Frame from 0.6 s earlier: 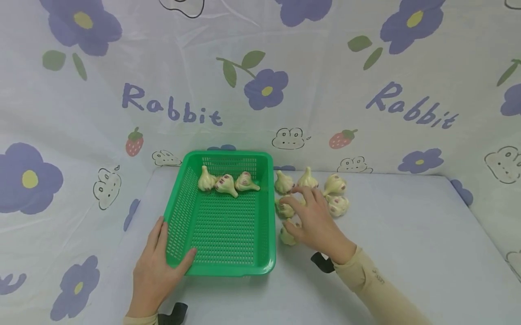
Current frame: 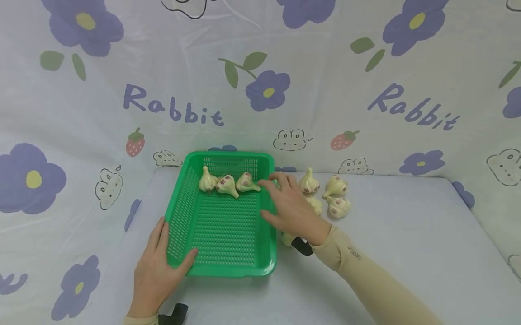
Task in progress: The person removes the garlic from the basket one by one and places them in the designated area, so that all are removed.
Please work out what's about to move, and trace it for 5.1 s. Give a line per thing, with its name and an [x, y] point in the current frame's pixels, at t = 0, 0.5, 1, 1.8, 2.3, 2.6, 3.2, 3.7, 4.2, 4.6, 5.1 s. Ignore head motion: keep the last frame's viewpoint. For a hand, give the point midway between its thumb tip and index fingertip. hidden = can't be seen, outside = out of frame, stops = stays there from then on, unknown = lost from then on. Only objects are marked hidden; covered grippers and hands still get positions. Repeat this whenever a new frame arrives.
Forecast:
right hand: [265, 193] [246, 186] [240, 176] [240, 173] [243, 176] [243, 180] [243, 181] [241, 177] [239, 179] stops

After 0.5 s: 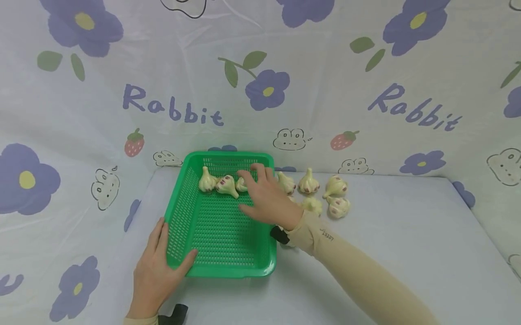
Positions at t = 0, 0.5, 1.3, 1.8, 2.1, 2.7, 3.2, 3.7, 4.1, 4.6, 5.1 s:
right hand: [246, 186] [240, 176] [240, 173] [243, 176] [243, 180] [243, 181] [241, 177] [239, 179] [239, 181] [239, 181] [245, 189]

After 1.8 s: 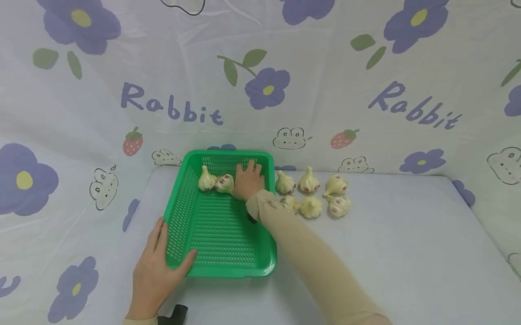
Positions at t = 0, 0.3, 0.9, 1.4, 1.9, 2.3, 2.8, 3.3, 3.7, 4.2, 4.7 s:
long-stemmed garlic bulb: hidden hidden hidden hidden hidden hidden hidden [240, 193] [256, 198] [278, 208] [306, 220]
right hand: [242, 175] [243, 179] [242, 181] [241, 177] [239, 178] [238, 180] [239, 181] [244, 188] [257, 195] [279, 203] [303, 215]

